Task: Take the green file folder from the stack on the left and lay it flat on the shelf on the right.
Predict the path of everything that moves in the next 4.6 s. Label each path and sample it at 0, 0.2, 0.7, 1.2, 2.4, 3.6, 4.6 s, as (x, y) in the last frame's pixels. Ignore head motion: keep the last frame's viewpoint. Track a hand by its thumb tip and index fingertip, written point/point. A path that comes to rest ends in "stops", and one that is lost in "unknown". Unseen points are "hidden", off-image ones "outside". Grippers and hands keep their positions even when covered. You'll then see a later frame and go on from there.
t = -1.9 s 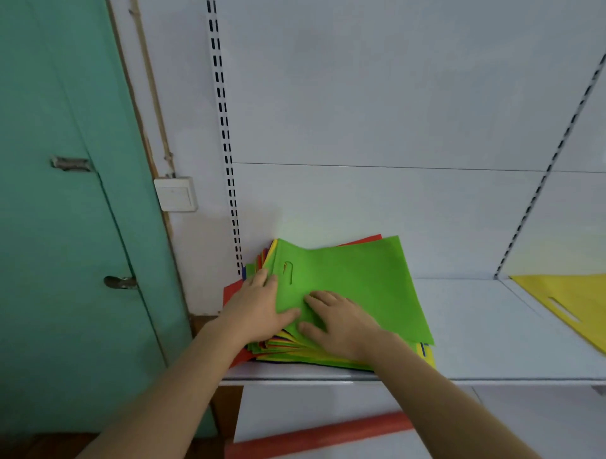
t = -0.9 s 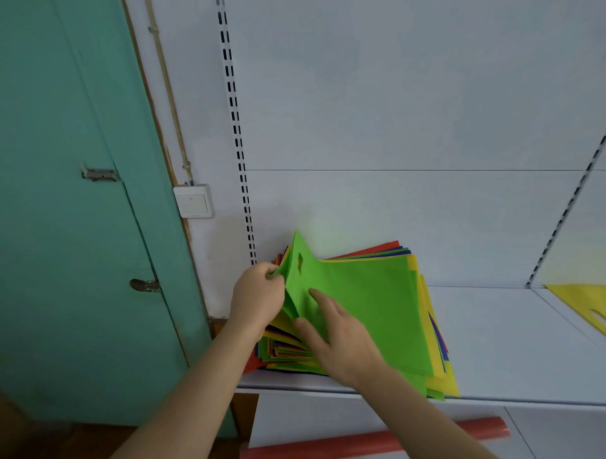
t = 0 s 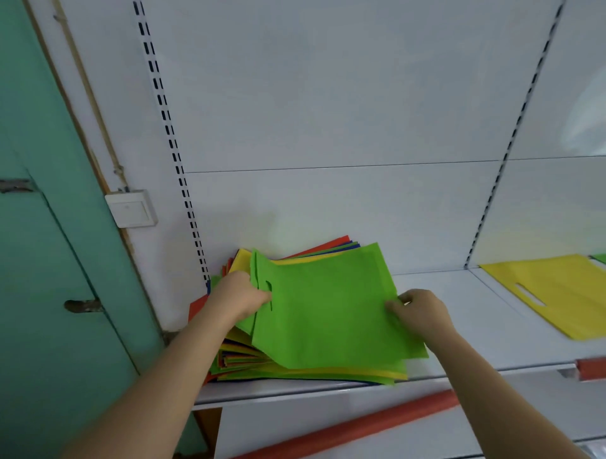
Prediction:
green file folder: (327, 308) (337, 298) (347, 234) (369, 249) outside outside outside
left hand: (268, 299)/(259, 299) (276, 282)/(274, 275) (267, 257)/(269, 247) (286, 249)/(289, 249) outside outside outside
right hand: (389, 306)/(399, 316) (398, 308)/(399, 309) (416, 262)/(414, 259) (467, 278)/(484, 262) outside outside outside

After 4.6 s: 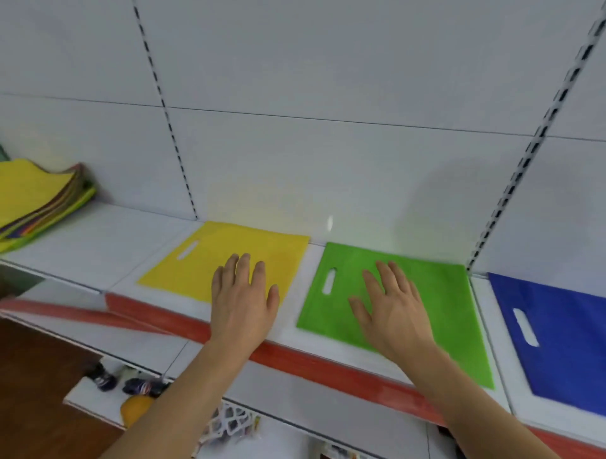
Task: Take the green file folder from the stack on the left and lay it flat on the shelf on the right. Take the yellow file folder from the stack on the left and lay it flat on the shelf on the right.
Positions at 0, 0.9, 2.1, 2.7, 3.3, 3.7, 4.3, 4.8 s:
yellow file folder: (21, 192) (21, 192) (25, 205) (31, 208) (30, 207) (35, 208) (39, 212) (41, 214)
left hand: (271, 293)/(257, 271) outside outside outside outside outside outside outside
right hand: (354, 297)/(368, 275) (7, 281)/(55, 253) (25, 216)/(50, 217) (53, 219)/(62, 228) (72, 220)/(65, 223) (65, 223)/(69, 218) (69, 228)/(71, 222) (67, 223)/(70, 218)

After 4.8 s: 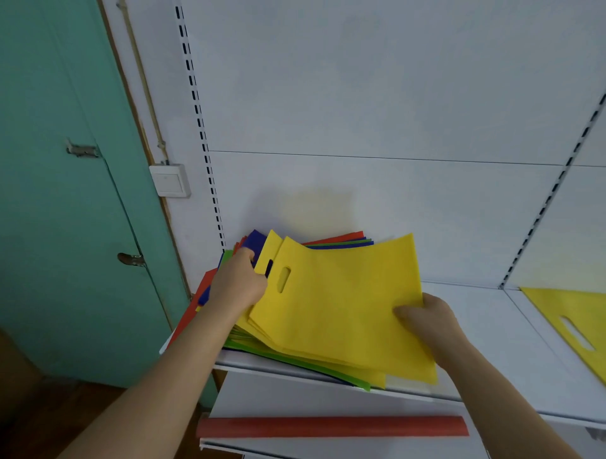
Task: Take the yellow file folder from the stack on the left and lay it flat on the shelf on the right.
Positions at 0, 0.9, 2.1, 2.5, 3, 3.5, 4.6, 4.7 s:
yellow file folder: (341, 303) (359, 241) (504, 300) outside outside (565, 340) (553, 316) (553, 316)
left hand: (262, 275)/(255, 261) (283, 259)/(284, 249) (424, 260)/(421, 253) (600, 326)/(600, 319) (574, 328)/(564, 316) (556, 339)/(535, 332) outside/(549, 332) (584, 365)/(528, 329)
right hand: (399, 312)/(402, 306) (419, 277)/(441, 259) outside outside outside outside outside outside

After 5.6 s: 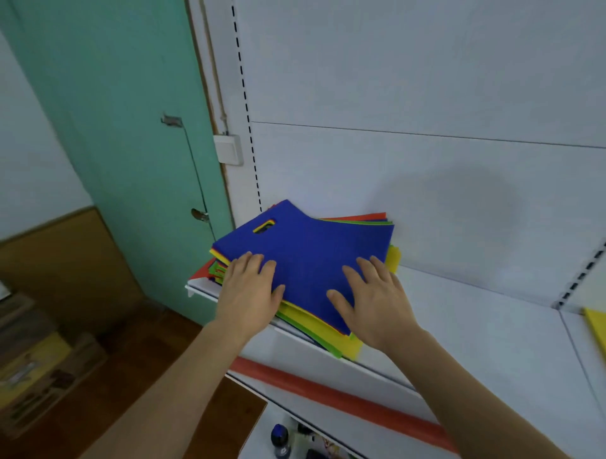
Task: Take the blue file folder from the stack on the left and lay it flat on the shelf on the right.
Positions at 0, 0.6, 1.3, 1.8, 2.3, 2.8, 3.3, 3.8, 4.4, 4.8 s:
blue file folder: (308, 260) (321, 262) (338, 268) (354, 275) (375, 222) (385, 227) (488, 292) outside hidden hidden
left hand: (285, 285)/(272, 262) (274, 270)/(270, 255) (292, 281)/(286, 253) (303, 284)/(296, 254) (295, 210)/(294, 202) (295, 217)/(300, 226) (366, 243)/(373, 223) outside unknown
right hand: (332, 292)/(347, 268) (324, 273)/(336, 264) (361, 288)/(397, 288) (390, 303)/(392, 305) (425, 257)/(432, 250) (429, 278)/(446, 265) outside unknown

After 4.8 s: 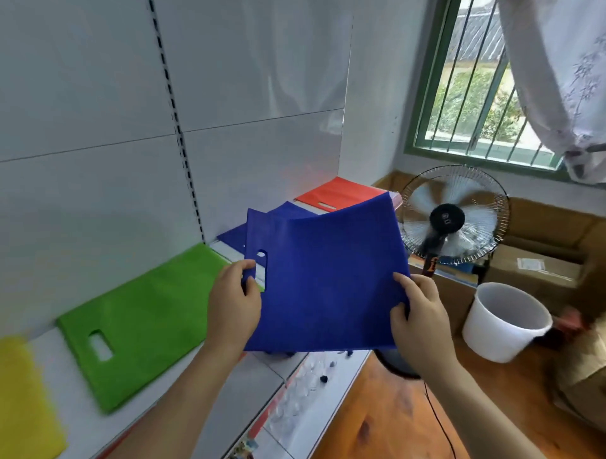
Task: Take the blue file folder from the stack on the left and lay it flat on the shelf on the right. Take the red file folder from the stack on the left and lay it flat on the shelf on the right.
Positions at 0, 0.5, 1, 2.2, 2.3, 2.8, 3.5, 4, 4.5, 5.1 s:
blue file folder: (327, 281) (322, 237) (291, 234) (279, 232) stops
left hand: (247, 280)/(254, 266) (264, 254)/(263, 244) (248, 256)/(243, 248) (255, 258)/(225, 258) (245, 270)/(210, 272) outside unknown
right hand: (403, 308)/(398, 278) (375, 234)/(366, 220) (333, 222)/(324, 211) (298, 234)/(284, 223) (287, 243)/(271, 230) (170, 403)/(140, 366) unknown

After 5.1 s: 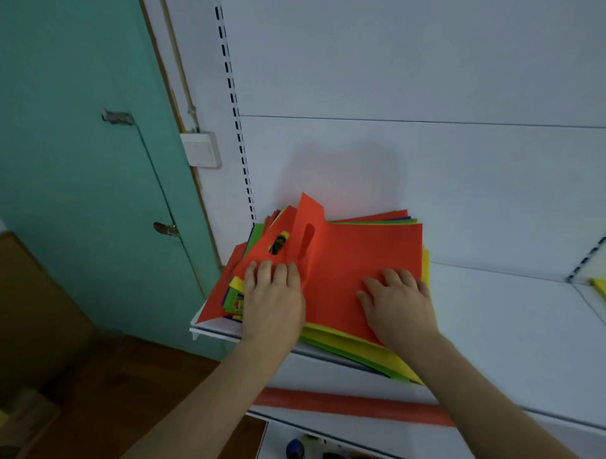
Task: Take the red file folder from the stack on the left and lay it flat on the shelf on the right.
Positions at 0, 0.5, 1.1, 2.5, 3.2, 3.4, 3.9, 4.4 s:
red file folder: (350, 270) (364, 285) (392, 273) outside hidden hidden hidden hidden
left hand: (298, 292)/(287, 269) (316, 310)/(316, 275) (326, 302)/(310, 267) (575, 321)/(593, 313) unknown
right hand: (359, 292)/(366, 282) (384, 310)/(416, 314) (468, 301)/(471, 305) outside unknown

